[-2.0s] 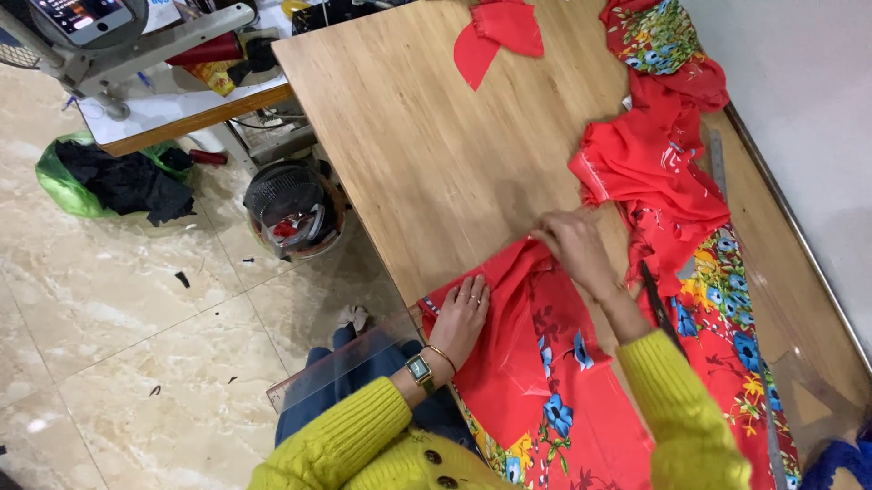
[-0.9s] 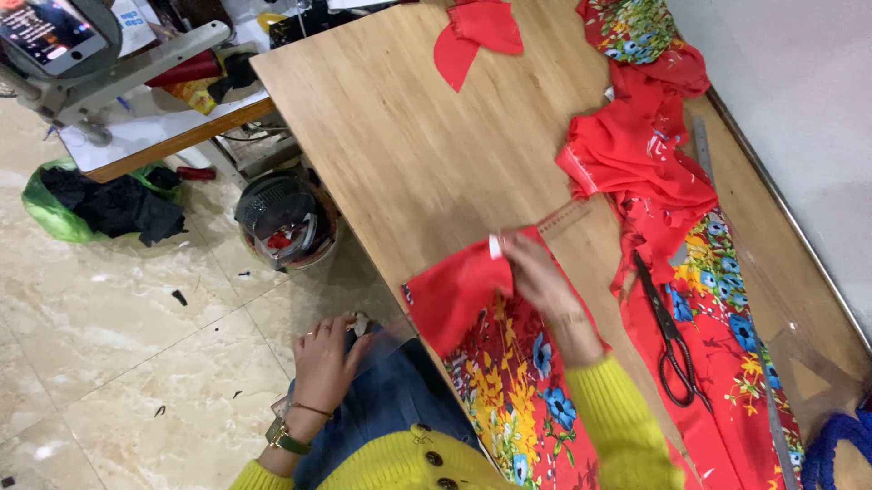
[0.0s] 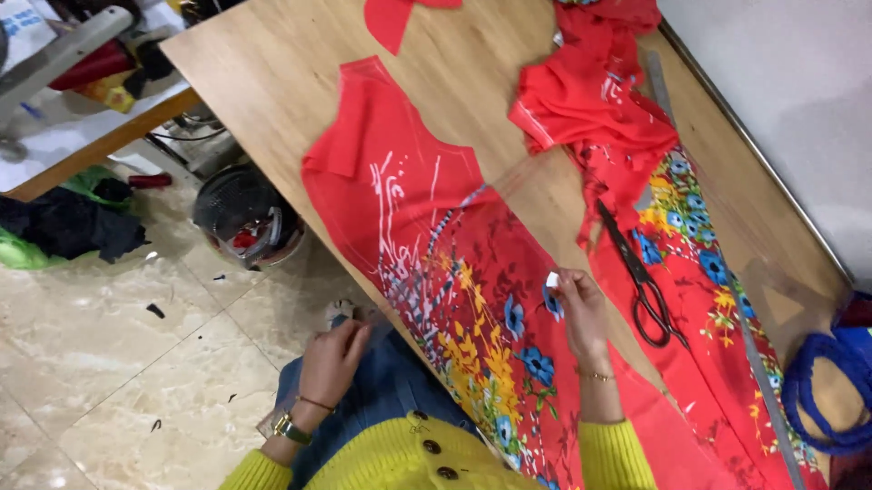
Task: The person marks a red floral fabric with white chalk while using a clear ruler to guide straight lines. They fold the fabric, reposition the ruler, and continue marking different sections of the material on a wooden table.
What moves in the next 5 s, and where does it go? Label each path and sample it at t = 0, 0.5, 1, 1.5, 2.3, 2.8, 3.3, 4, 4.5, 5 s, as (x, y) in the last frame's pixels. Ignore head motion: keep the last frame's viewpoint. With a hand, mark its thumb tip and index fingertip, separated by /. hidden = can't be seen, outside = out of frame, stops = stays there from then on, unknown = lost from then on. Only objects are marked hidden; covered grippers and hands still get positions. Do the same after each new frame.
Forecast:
long clear plastic ruler: (416, 272) (477, 309) (515, 306) (525, 306) (510, 327) (488, 336) (497, 354) (487, 369) stops
white tailor's chalk: (552, 279) (517, 368) (423, 421) (416, 416) (617, 366) (629, 369) (621, 363) (573, 342) (520, 353) (508, 332)
left hand: (369, 329)/(366, 336) (433, 351)/(438, 351) (474, 337)/(474, 343) (474, 356)/(475, 352) (439, 374)/(443, 360) (429, 388)/(432, 378) (440, 390)/(438, 384) (409, 428)/(409, 421) stops
right hand: (562, 276)/(560, 283) (527, 364)/(518, 373) (434, 407)/(428, 417) (430, 410)/(419, 416) (626, 363)/(626, 365) (638, 366)/(635, 365) (628, 361)/(629, 362) (577, 340)/(579, 341) (525, 357)/(524, 352) (516, 367)/(511, 358)

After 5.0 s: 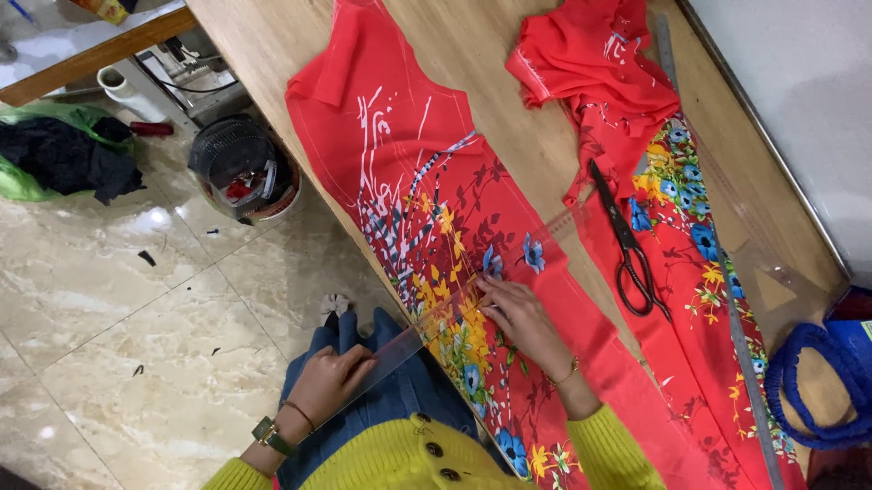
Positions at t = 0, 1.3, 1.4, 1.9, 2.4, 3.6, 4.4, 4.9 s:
red floral cut fabric panel: (488, 306) (566, 373) (551, 366) (547, 366) (548, 371) (558, 371) (547, 371) (564, 387)
long clear plastic ruler: (450, 306) (410, 344) (410, 344) (410, 344) (410, 344) (410, 344) (408, 338) (420, 332)
white tailor's chalk: (478, 279) hidden hidden hidden hidden hidden (548, 328) (569, 355)
left hand: (373, 364)/(372, 362) (511, 349)/(532, 345) (501, 279)/(504, 269) (478, 290)/(476, 285) (471, 324)/(479, 304) (476, 329)/(485, 300) (445, 338)/(454, 306) (404, 363)/(395, 336)
right hand: (482, 315)/(479, 306) (488, 311)/(491, 310) (493, 309)/(496, 308) (527, 313)/(528, 309) (566, 308)/(566, 301) (481, 264)/(481, 263) (558, 325)/(556, 323) (579, 355)/(574, 353)

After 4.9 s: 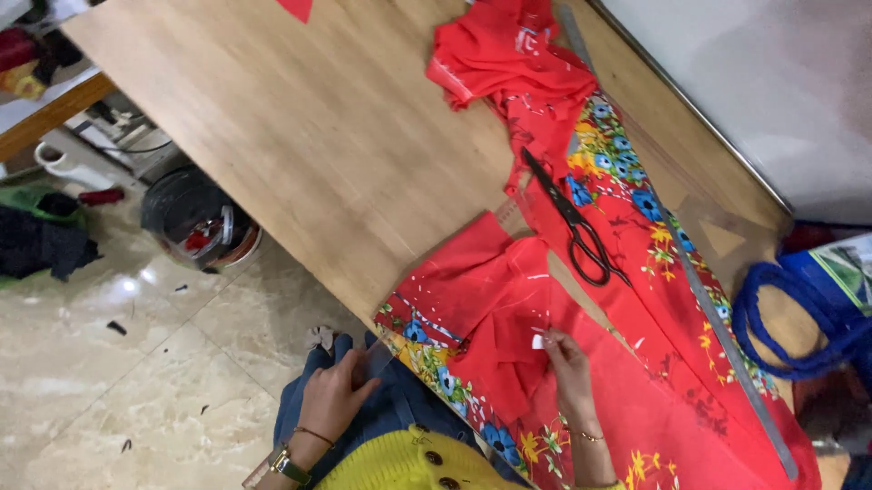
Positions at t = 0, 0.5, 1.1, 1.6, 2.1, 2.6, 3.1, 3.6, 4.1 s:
red floral cut fabric panel: (545, 374) (557, 388) (480, 297) (540, 235) (440, 102) (430, 165) (461, 244) (450, 242) (464, 250)
long clear plastic ruler: (386, 348) (393, 261) (345, 72) (447, 117) (433, 115) (416, 113) (326, 256) (270, 246) hidden
white tailor's chalk: (538, 342) (494, 313) (378, 63) outside outside (639, 325) (671, 462) (606, 415) (524, 363)
left hand: (378, 382)/(365, 358) (350, 337)/(344, 331) (334, 207)/(306, 193) (396, 192)/(376, 201) unknown
right hand: (547, 340)/(543, 339) (505, 311)/(505, 316) (417, 66)/(415, 79) outside outside (644, 322)/(639, 316) (681, 462)/(670, 458) (614, 418)/(610, 415) (524, 358)/(520, 355)

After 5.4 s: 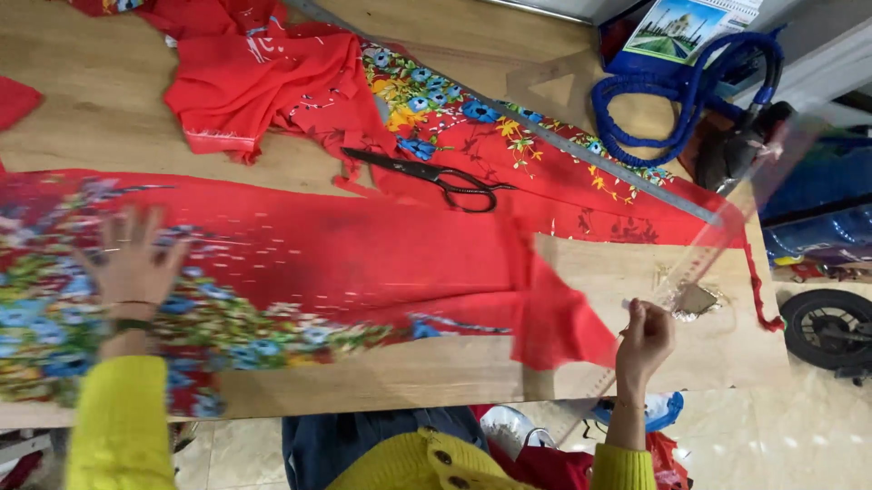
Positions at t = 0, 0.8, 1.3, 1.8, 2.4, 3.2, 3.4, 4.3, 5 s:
red floral cut fabric panel: (272, 272) (247, 273) (287, 269) (309, 278) (270, 281) (246, 278) (236, 272) (229, 281) (207, 286)
long clear plastic ruler: (688, 272) (575, 311) (615, 280) (612, 278) (615, 296) (615, 296) (615, 296) (615, 296) (610, 290)
white tailor's chalk: (627, 304) (548, 336) (604, 309) stops
left hand: (190, 243)/(160, 206) (465, 351)/(461, 316) (498, 359)/(474, 337) (586, 324)/(583, 291) (257, 291)/(233, 264) (239, 293)/(214, 259) (229, 276)/(206, 242) (256, 293)/(238, 259) (257, 288)/(231, 254)
right hand: (640, 302)/(635, 308) (555, 335)/(552, 334) (612, 306)/(606, 302) (615, 299)/(621, 293) (555, 313)/(565, 308) (523, 299)/(530, 284) (497, 274)/(506, 249) (471, 308)/(487, 276) (580, 316)/(604, 296)

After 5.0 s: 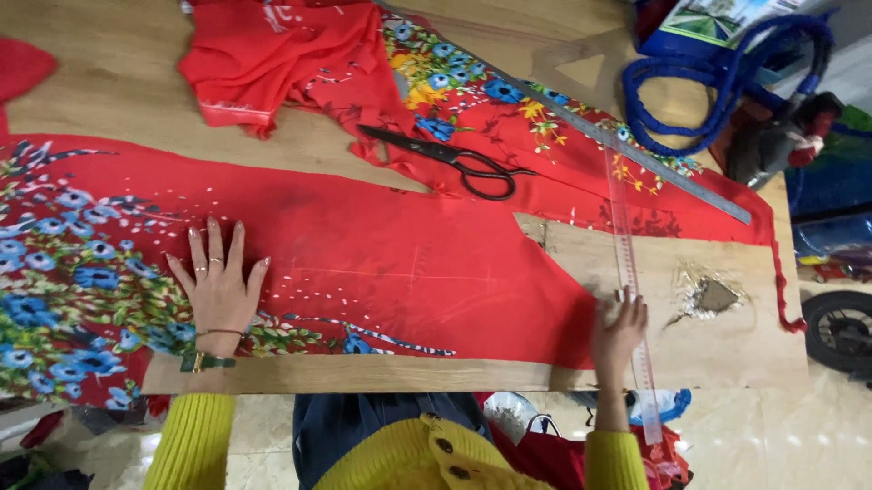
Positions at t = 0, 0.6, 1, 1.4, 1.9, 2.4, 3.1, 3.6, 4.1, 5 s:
long clear plastic ruler: (627, 279) (622, 286) (625, 281) (641, 255) (477, 266) (451, 285) (448, 286) (445, 285) (460, 297) (441, 161)
white tailor's chalk: (623, 295) (620, 295) (627, 301) (654, 289) (535, 277) (500, 284) (499, 277) (505, 276) (516, 284) (548, 281)
left hand: (268, 261)/(243, 225) (406, 325)/(402, 283) (411, 349)/(404, 304) (367, 334)/(341, 293) (308, 311)/(279, 277) (290, 304)/(253, 277) (316, 307)/(293, 280) (320, 302)/(298, 274) (378, 325)/(364, 302) (349, 288)/(353, 291)
right hand: (595, 305)/(621, 285) (616, 297)/(634, 294) (622, 302)/(631, 306) (649, 282)/(653, 303) (528, 282)/(535, 291) (487, 290)/(495, 293) (488, 286)/(494, 284) (493, 286)/(500, 286) (508, 296)/(512, 291) (533, 287)/(533, 291)

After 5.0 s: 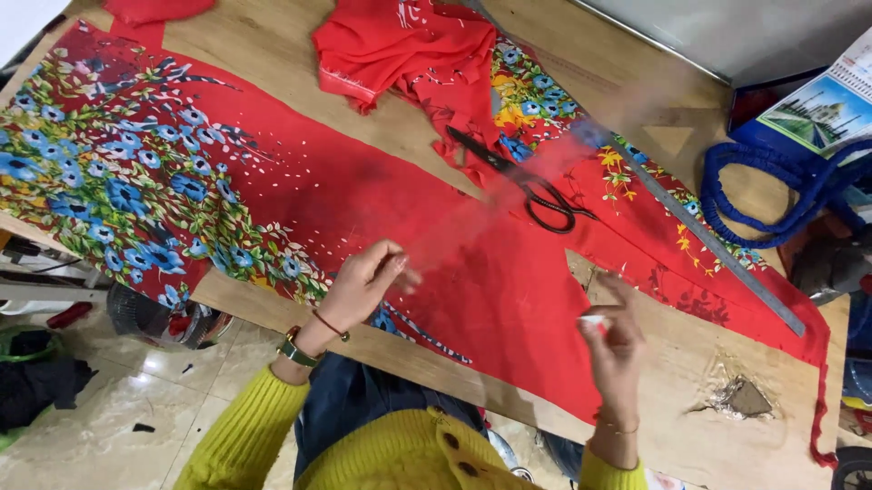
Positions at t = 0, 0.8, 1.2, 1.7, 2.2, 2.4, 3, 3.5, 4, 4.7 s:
long clear plastic ruler: (525, 177) (292, 193) (400, 283) (425, 275) (423, 274) (422, 273) (421, 273) (418, 276) (410, 269) (437, 283)
white tailor's chalk: (591, 320) (499, 325) (579, 337) (583, 326) (578, 327) (580, 327) (576, 328) (578, 327) (579, 327) (417, 250)
left hand: (407, 265)/(407, 270) (457, 303)/(437, 288) (387, 293)/(363, 277) (383, 285)/(362, 251) (385, 285)/(364, 251) (383, 284)/(362, 249) (382, 283)/(363, 250) (380, 282)/(363, 251) (380, 281)/(363, 252) (419, 295)/(404, 263)
right hand: (580, 318)/(578, 322) (491, 327)/(502, 324) (573, 340)/(580, 351) (578, 330)/(580, 340) (573, 331)/(573, 336) (575, 331)/(578, 340) (571, 332)/(576, 338) (570, 329)/(579, 338) (573, 329)/(580, 335) (420, 249)/(415, 245)

